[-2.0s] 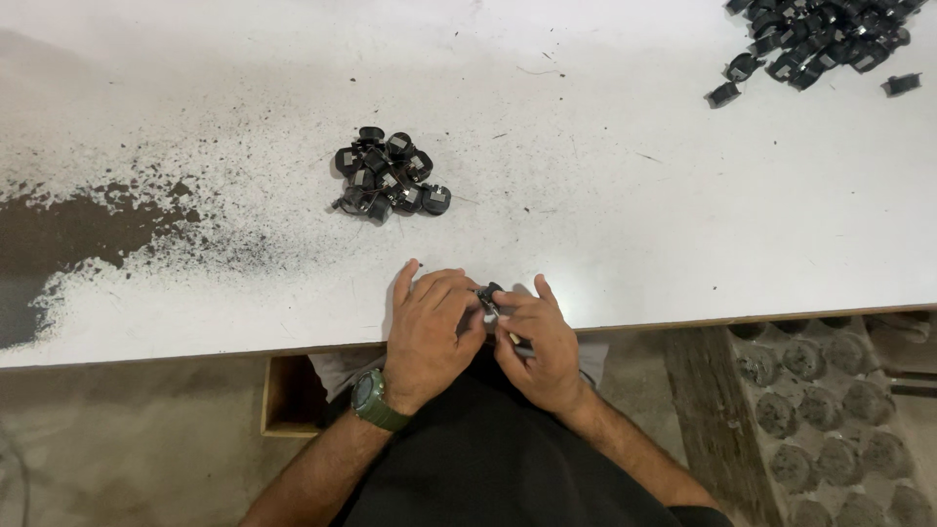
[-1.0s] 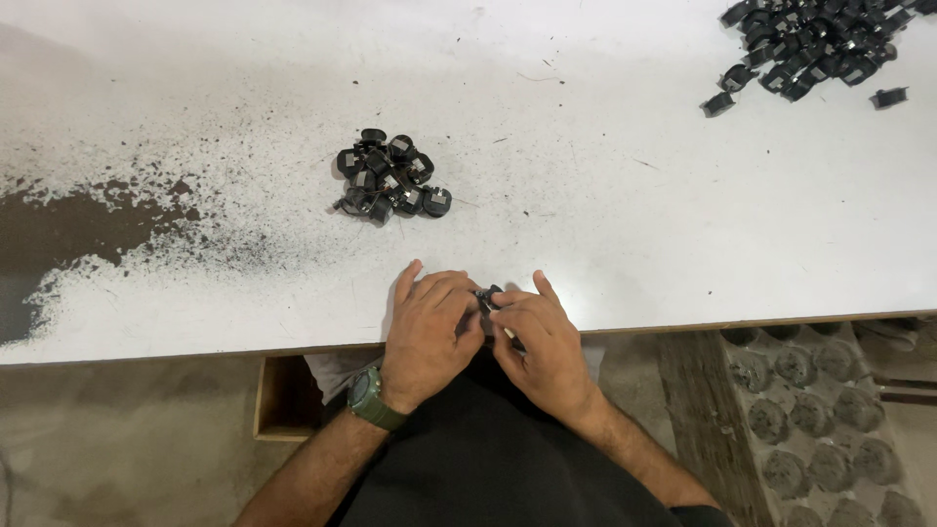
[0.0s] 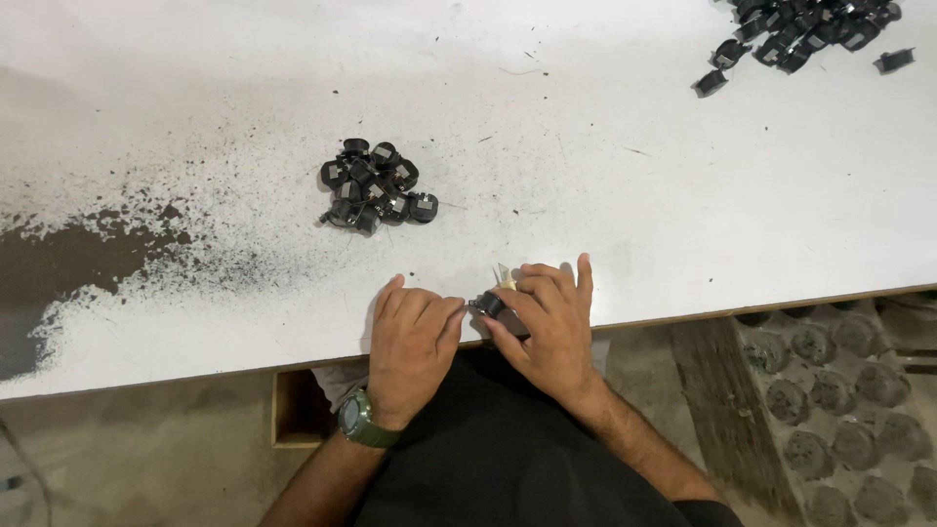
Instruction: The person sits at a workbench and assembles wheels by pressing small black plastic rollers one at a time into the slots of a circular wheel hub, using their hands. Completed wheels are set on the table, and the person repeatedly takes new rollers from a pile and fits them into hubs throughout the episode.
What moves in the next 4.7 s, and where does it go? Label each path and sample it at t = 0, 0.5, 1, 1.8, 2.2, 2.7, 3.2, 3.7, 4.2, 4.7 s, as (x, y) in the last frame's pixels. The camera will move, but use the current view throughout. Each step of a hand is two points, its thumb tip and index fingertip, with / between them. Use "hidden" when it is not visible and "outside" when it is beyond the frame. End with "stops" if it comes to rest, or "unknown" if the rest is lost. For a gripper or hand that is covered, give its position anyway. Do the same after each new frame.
small knife with taped handle: (505, 280) (502, 287) (502, 288) (501, 288) (501, 288) (506, 288) (522, 322) (520, 348) stops
left hand: (463, 317)/(461, 300) (477, 308)/(473, 299) (472, 310)/(469, 304) (476, 321)/(477, 312) (473, 308)/(471, 303) (464, 317)/(459, 309) (478, 321)/(470, 316) stops
right hand: (487, 323)/(497, 293) (485, 330)/(494, 304) (484, 331)/(494, 304) (484, 328)/(497, 303) (482, 330)/(493, 304) (487, 328)/(498, 303) (511, 337)/(516, 325) (504, 340)/(509, 327) (505, 338)/(507, 328) (504, 337)/(501, 330)

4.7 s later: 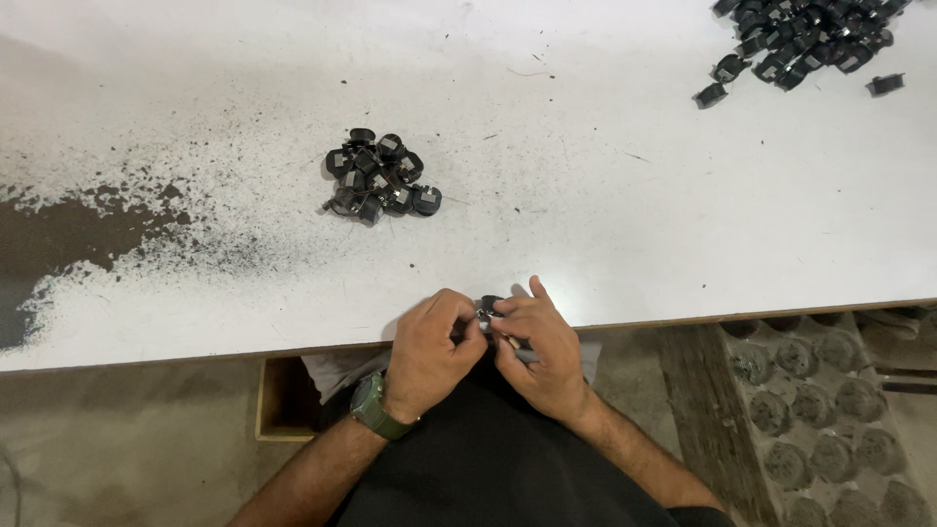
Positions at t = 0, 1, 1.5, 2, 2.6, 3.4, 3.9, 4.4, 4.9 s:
small knife with taped handle: (512, 341) (634, 240) (413, 368) (520, 284) (527, 272) (488, 287) (503, 286) (545, 261) (508, 272)
black plastic roller spool: (490, 307) (659, 143) (710, 55) stops
black plastic roller spool: (344, 202) (344, 202) (344, 202) (344, 202) (360, 260) (471, 313) (481, 305) (531, 279) (491, 293)
left hand: (474, 322)/(468, 317) (457, 329)/(458, 323) (343, 323)/(338, 317) (323, 278)/(303, 243) (366, 275)/(354, 241) (471, 336)/(469, 304) (465, 336)/(466, 328) (520, 382)/(513, 319) (472, 321)/(484, 283)
right hand: (500, 334)/(497, 326) (616, 243)/(631, 219) (438, 412)/(418, 383) (520, 293)/(523, 277) (536, 291)/(534, 278) (480, 332)/(486, 299) (488, 326)/(500, 299) (528, 297)/(541, 280) (491, 312)/(505, 285)

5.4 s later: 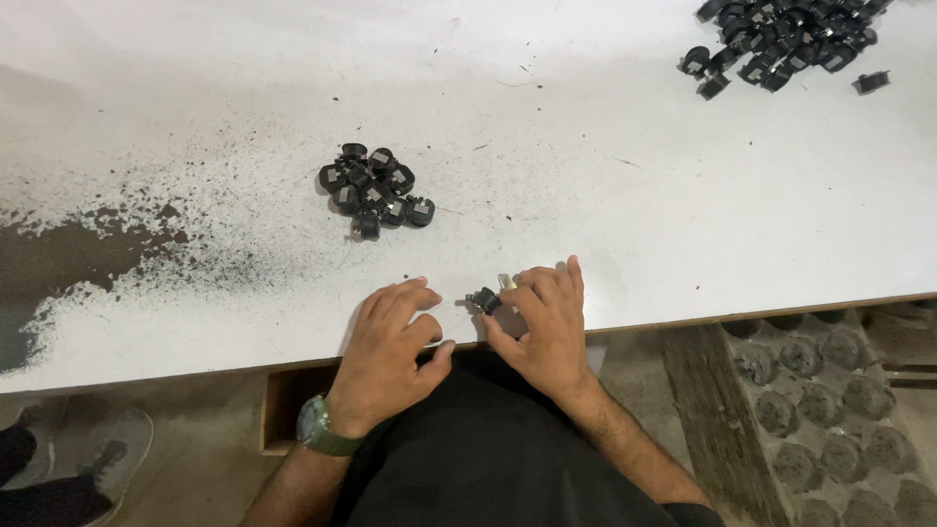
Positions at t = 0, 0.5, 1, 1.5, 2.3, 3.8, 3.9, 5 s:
small knife with taped handle: (507, 284) (507, 286) (512, 338) (514, 347) (509, 347) (509, 345) (509, 345) (500, 285)
left hand: (446, 346)/(435, 335) (476, 328)/(468, 314) (475, 329)/(470, 316) (469, 332)/(468, 318) (469, 323)/(464, 315) (466, 325)/(467, 312) (467, 326)/(467, 311) (460, 327)/(456, 315)
right hand: (487, 320)/(503, 300) (491, 325)/(503, 300) (504, 340)/(510, 326) (497, 338)/(500, 331) (493, 338)/(496, 334) (495, 334)/(496, 331) (494, 335)/(495, 329) (485, 331)/(490, 299)

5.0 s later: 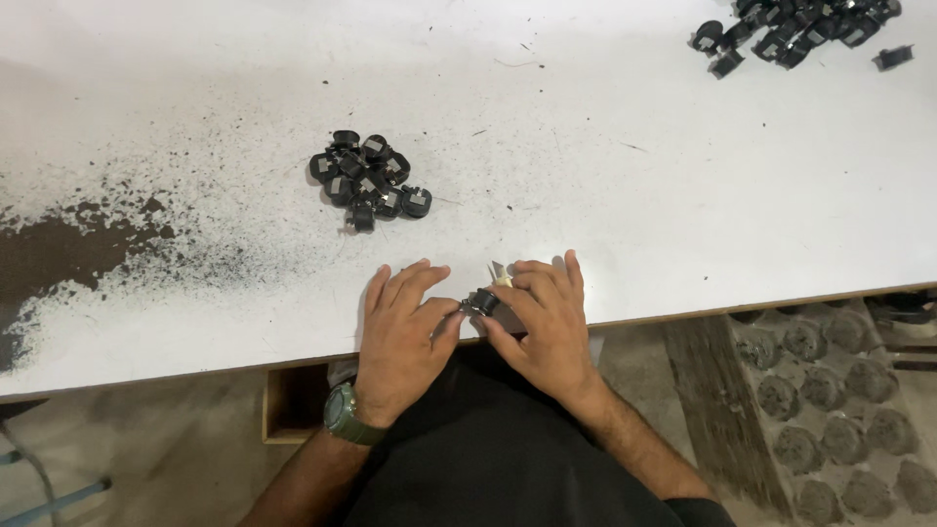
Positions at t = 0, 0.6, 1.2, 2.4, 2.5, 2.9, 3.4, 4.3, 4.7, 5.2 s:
small knife with taped handle: (501, 277) (500, 284) (501, 284) (515, 273) (525, 298) (525, 341) (525, 339) (525, 268) (540, 260) (618, 238)
black plastic roller spool: (482, 302) (481, 308) (482, 308) (489, 306) (494, 306) (500, 306) (499, 307) (501, 302) (531, 285) hidden
left hand: (460, 320)/(456, 309) (457, 329)/(457, 319) (455, 324)/(455, 317) (468, 320)/(460, 312) (473, 320)/(464, 316) (482, 324)/(470, 323) (482, 325)/(471, 322) (481, 325)/(471, 323) (435, 308)/(434, 309) (405, 321)/(401, 314)
right hand: (486, 324)/(490, 292) (485, 326)/(492, 297) (483, 328)/(491, 300) (497, 326)/(504, 293) (507, 325)/(510, 309) (510, 331)/(509, 319) (509, 329)/(507, 319) (517, 318)/(516, 287) (526, 306)/(532, 270) (586, 257)/(608, 229)

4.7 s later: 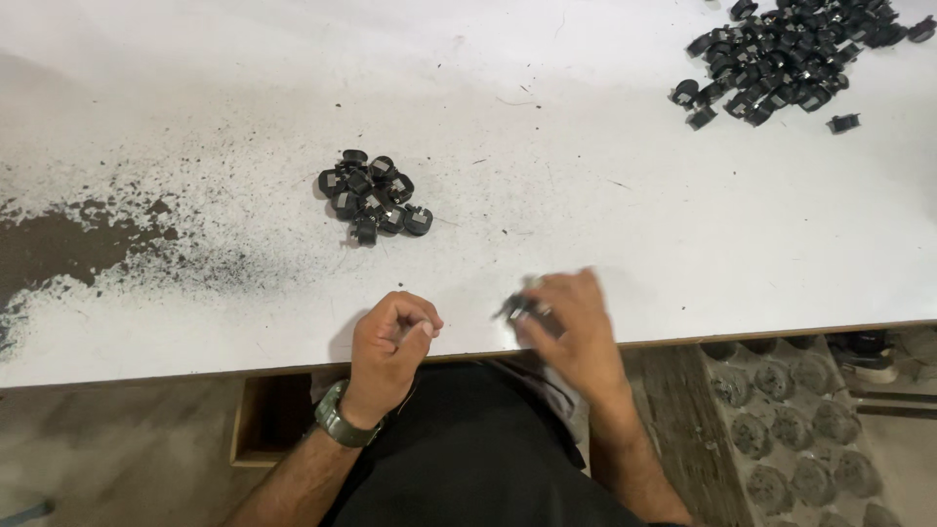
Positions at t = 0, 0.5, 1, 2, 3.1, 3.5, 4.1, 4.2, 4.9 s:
small knife with taped handle: (530, 284) (604, 267) (475, 323) (478, 296) (486, 301) (489, 300) (498, 290) (509, 305) (495, 357)
black plastic roller spool: (363, 231) (363, 231) (364, 220) (459, 319) stops
left hand: (428, 324)/(427, 325) (396, 336)/(393, 329) (432, 251)/(398, 241) (470, 326)/(450, 311) (437, 351)/(438, 344) (458, 337)/(450, 333) (434, 360)/(421, 329) (455, 358)/(445, 326) (448, 340)/(444, 324)
right hand: (514, 327)/(522, 294) (574, 284)/(594, 258) (467, 359)/(468, 331) (467, 341)/(471, 308) (467, 339)/(481, 316) (469, 338)/(485, 314) (479, 333)/(493, 306) (496, 327)/(498, 317) (476, 349)/(486, 341)

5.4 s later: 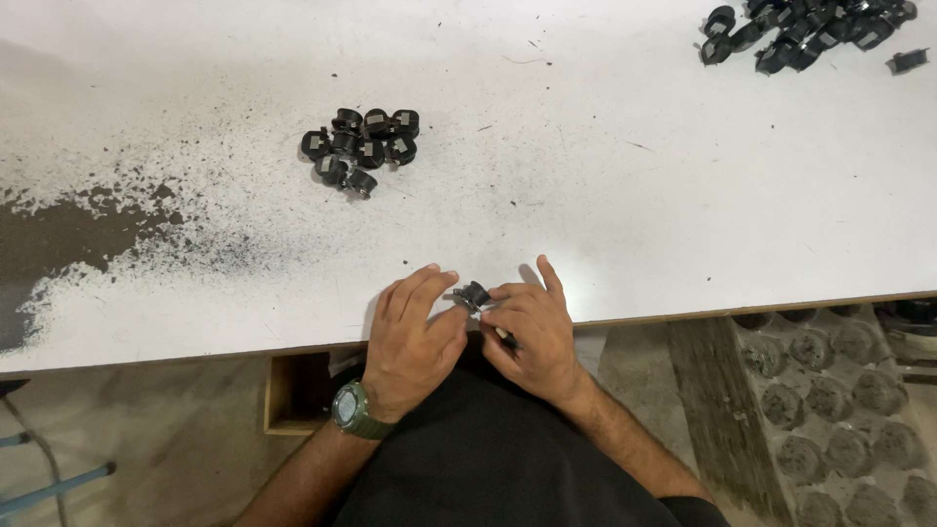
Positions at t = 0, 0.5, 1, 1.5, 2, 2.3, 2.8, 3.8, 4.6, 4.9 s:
small knife with taped handle: (502, 332) (502, 333) (502, 341) (498, 334) (503, 283) (489, 269) (491, 279) (492, 279) (513, 288) (510, 336)
left hand: (460, 322)/(461, 313) (460, 314)/(455, 305) (460, 315)/(456, 310) (459, 315)/(458, 305) (454, 312)/(445, 290) (451, 308)/(449, 281) (449, 318)/(449, 304) (443, 308)/(442, 294) (461, 312)/(457, 301) (466, 310)/(458, 305)
right hand: (485, 325)/(488, 320) (486, 324)/(488, 320) (484, 329)/(485, 325) (482, 324)/(484, 322) (506, 299)/(497, 292) (474, 313)/(483, 282) (476, 320)/(487, 294) (481, 323)/(487, 295) (503, 310)/(504, 299) (494, 326)/(496, 315)

